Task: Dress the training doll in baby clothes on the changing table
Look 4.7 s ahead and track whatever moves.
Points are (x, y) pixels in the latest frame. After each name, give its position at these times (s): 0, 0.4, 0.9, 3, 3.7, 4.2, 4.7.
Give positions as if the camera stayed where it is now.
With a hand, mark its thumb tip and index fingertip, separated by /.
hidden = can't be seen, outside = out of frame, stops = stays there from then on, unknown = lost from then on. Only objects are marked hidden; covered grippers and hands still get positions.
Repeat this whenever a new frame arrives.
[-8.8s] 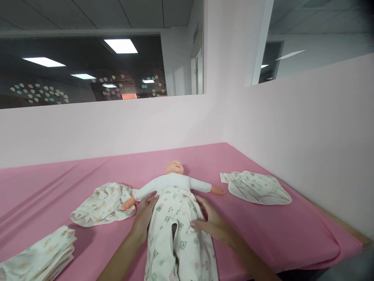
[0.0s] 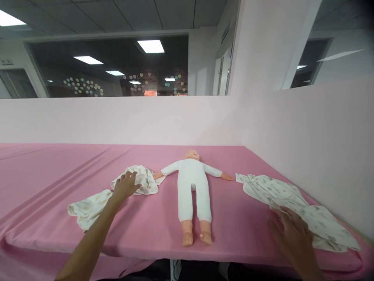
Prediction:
white baby shirt with yellow print: (138, 180) (138, 180) (157, 159) (230, 241) hidden hidden (174, 217)
left hand: (141, 184)/(139, 176) (128, 175)/(128, 176) (147, 141)/(147, 143) unknown
right hand: (270, 219)/(272, 210) (271, 225)/(273, 218) (222, 208)/(226, 188) (205, 163)/(216, 173) (210, 214)/(222, 220) (222, 203)/(232, 211) (220, 194)/(245, 203)

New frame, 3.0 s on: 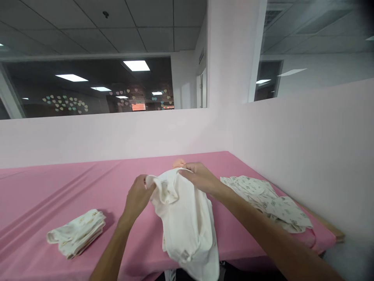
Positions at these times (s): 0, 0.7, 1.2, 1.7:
white baby shirt with yellow print: (187, 222) (179, 241) (154, 240) (153, 216)
right hand: (182, 171)/(192, 178) (188, 215)/(198, 218) (201, 204)/(208, 210) (195, 195)/(215, 200)

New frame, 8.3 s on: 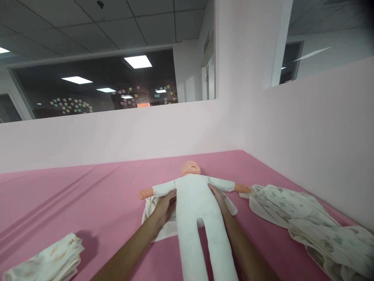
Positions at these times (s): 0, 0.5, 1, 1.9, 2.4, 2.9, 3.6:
white baby shirt with yellow print: (169, 219) (169, 219) (164, 219) (152, 217) (149, 221) (147, 217) (158, 213)
left hand: (178, 190)/(180, 188) (167, 200)/(165, 198) (147, 203)/(147, 202) (143, 185)/(141, 182) (166, 198)/(165, 199) (170, 208)/(171, 208) (175, 209)/(175, 210)

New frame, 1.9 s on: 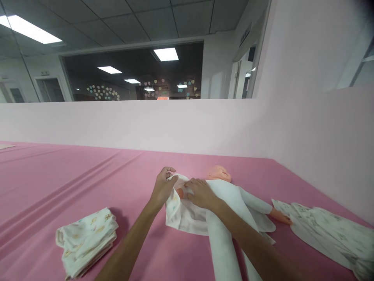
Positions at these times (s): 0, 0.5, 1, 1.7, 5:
baby training doll with white body: (227, 205) (227, 208) (228, 211) (228, 211) (221, 213)
white baby shirt with yellow print: (187, 211) (188, 215) (185, 210) (190, 207) (249, 217)
left hand: (177, 176)/(175, 172) (206, 195)/(205, 196) (211, 207)/(212, 207) (212, 208)/(211, 209) (266, 207)/(258, 204)

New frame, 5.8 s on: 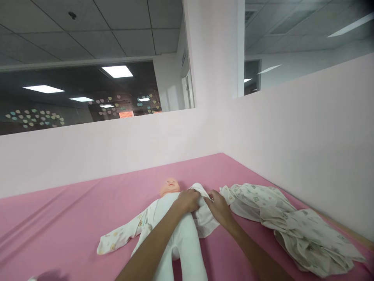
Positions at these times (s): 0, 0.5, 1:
white baby shirt with yellow print: (202, 214) (198, 216) (186, 220)
left hand: (197, 208)/(199, 204) (164, 211)/(162, 204) unknown
right hand: (206, 198)/(206, 199) (212, 227)/(216, 232) (193, 256)/(186, 259)

